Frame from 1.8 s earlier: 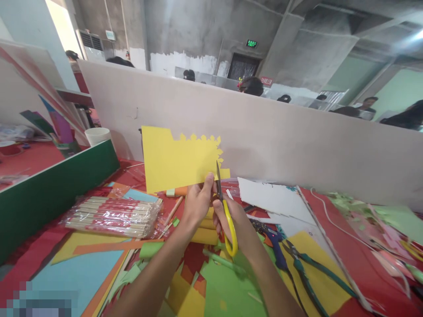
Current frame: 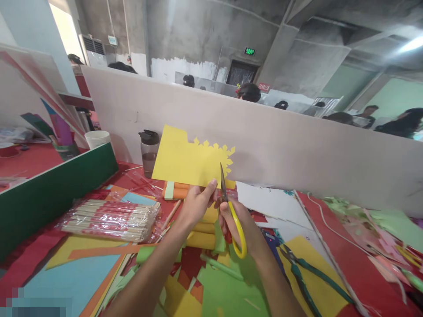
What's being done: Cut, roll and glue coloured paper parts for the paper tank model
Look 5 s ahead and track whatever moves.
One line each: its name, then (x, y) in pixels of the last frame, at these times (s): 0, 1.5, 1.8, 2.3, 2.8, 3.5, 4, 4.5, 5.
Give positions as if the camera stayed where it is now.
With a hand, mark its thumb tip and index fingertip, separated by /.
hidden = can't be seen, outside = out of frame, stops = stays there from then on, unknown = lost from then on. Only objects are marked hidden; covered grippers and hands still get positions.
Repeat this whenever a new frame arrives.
yellow paper sheet with jagged edge: (192, 161) (198, 161) (199, 159) (218, 155) (206, 146) (208, 153) (221, 169) (221, 171) (225, 176)
scissors with yellow and red handles: (229, 207) (237, 209) (237, 208) (234, 205) (230, 204) (229, 205) (230, 204) (232, 205) (234, 206)
left hand: (218, 179)/(214, 201) (224, 182)/(208, 204) (219, 181)/(205, 199) (212, 173)/(204, 187) (211, 172)/(209, 184) (211, 173)/(209, 183) (211, 174)/(211, 184) (213, 175)/(210, 186) (214, 177)/(210, 188)
right hand: (218, 204)/(214, 210) (223, 208)/(228, 219) (225, 207)/(225, 212) (227, 207)/(221, 198) (223, 207)/(216, 203) (222, 204)/(217, 204) (221, 203)/(217, 204) (224, 205)/(221, 206) (224, 205)/(224, 210)

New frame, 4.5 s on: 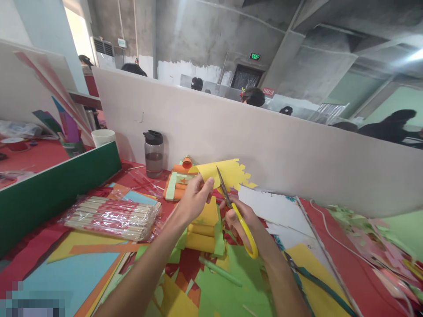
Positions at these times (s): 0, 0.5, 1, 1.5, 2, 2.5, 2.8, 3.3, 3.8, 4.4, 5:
yellow paper sheet with jagged edge: (223, 173) (227, 178) (228, 184) (228, 182) (223, 176) (215, 172) (220, 173) (227, 183) stops
left hand: (215, 177)/(211, 188) (216, 180)/(212, 190) (217, 182)/(210, 192) (216, 181)/(212, 191) (217, 178)/(211, 182) (205, 172)/(194, 157) (210, 173)/(199, 156) (214, 175)/(202, 160) (215, 178)/(207, 163) stops
right hand: (226, 207)/(221, 208) (226, 208)/(225, 213) (228, 213)/(223, 213) (227, 210)/(225, 215) (222, 218)/(228, 202) (232, 220)/(221, 192) (238, 221)/(223, 192) (236, 216)/(223, 190) (238, 211)/(222, 190) (234, 213)/(222, 193) (233, 212)/(221, 191)

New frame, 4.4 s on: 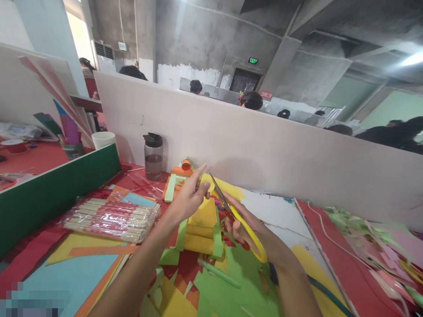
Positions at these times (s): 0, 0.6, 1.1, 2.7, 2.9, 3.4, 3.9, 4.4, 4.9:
yellow paper sheet with jagged edge: (226, 188) (226, 186) (226, 188) hidden (227, 178) (223, 181) (223, 182) (224, 182) (227, 184)
scissors with yellow and red handles: (233, 211) (233, 210) (232, 210) (232, 207) (233, 203) (225, 205) (226, 208) stops
right hand: (232, 214)/(220, 195) (231, 213)/(219, 193) (228, 217)/(221, 194) (230, 213)/(221, 191) (229, 208)/(223, 185) (226, 215)/(216, 188) (222, 214)/(217, 188) (223, 214)/(216, 191) (230, 218)/(218, 192)

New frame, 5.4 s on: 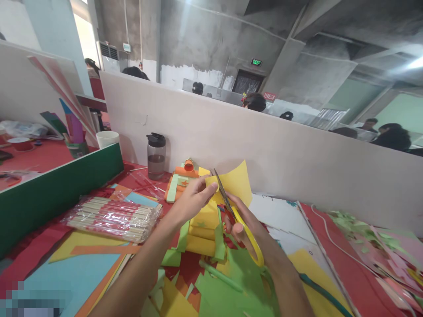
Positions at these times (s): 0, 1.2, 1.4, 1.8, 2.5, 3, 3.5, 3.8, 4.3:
yellow paper sheet with jagged edge: (233, 184) (239, 186) (242, 189) (243, 192) (239, 193) (233, 193) (231, 194) (226, 194) (216, 192)
right hand: (235, 220)/(221, 193) (229, 210)/(223, 190) (231, 214)/(221, 189) (235, 218)/(223, 189) (227, 212)/(223, 189) (231, 217)/(219, 189) (228, 213)/(222, 186) (233, 218)/(220, 186) (227, 214)/(222, 191)

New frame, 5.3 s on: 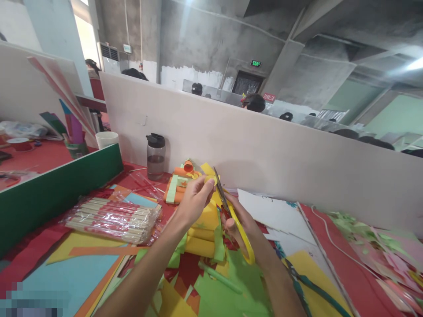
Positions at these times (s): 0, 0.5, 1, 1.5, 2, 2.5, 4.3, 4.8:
yellow paper sheet with jagged edge: (213, 188) (213, 189) (212, 192) (211, 191) (211, 192) (213, 185) (195, 237) (166, 225)
scissors with yellow and red handles: (229, 209) (229, 209) (231, 210) (231, 212) (232, 213) (245, 212) (266, 249) (229, 277)
small yellow paper circle: hidden hidden hidden hidden hidden (207, 183) (197, 203) (162, 191)
left hand: (216, 178)/(212, 192) (218, 179)/(212, 193) (216, 181)/(211, 194) (217, 184)/(209, 198) (217, 188)/(205, 201) (208, 180)/(215, 190) (203, 213)/(196, 223) unknown
right hand: (227, 216)/(218, 190) (229, 218)/(218, 191) (227, 216)/(218, 191) (225, 215)/(217, 194) (226, 218)/(219, 194) (241, 214)/(229, 195) (264, 264)/(245, 243) (239, 296)/(223, 277)

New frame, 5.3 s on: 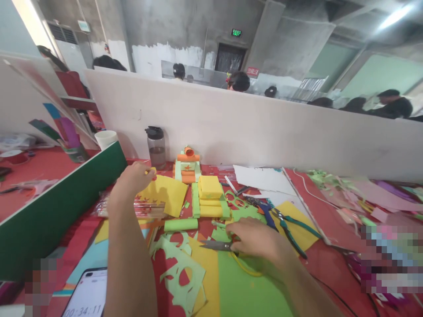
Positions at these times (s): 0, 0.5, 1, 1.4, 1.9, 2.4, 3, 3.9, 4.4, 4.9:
small yellow paper circle: (151, 171) (179, 179) (195, 166) (218, 167) (252, 169) (254, 173) (254, 177) (254, 178) (253, 179) (250, 178)
green paper tube: (180, 225) (173, 226) (205, 191) (235, 178) (254, 173) (254, 177) (256, 179) (256, 181) stops
left hand: (157, 172)/(154, 180) (179, 178)/(178, 186) (193, 166)/(197, 167) (224, 162)/(233, 160) (234, 170)/(256, 163) (237, 177)/(258, 168) (249, 182)/(250, 179) (247, 184)/(255, 180) (248, 184)/(256, 180) (249, 185)/(256, 172)
right hand: (237, 245)/(232, 240) (181, 227)/(169, 222) (203, 191)/(196, 189) (218, 186)/(227, 187) (234, 177)/(239, 179) (235, 178)/(239, 177) (238, 180)/(236, 177) (238, 182)/(238, 178) (240, 182)/(237, 177) (236, 182)/(238, 183)

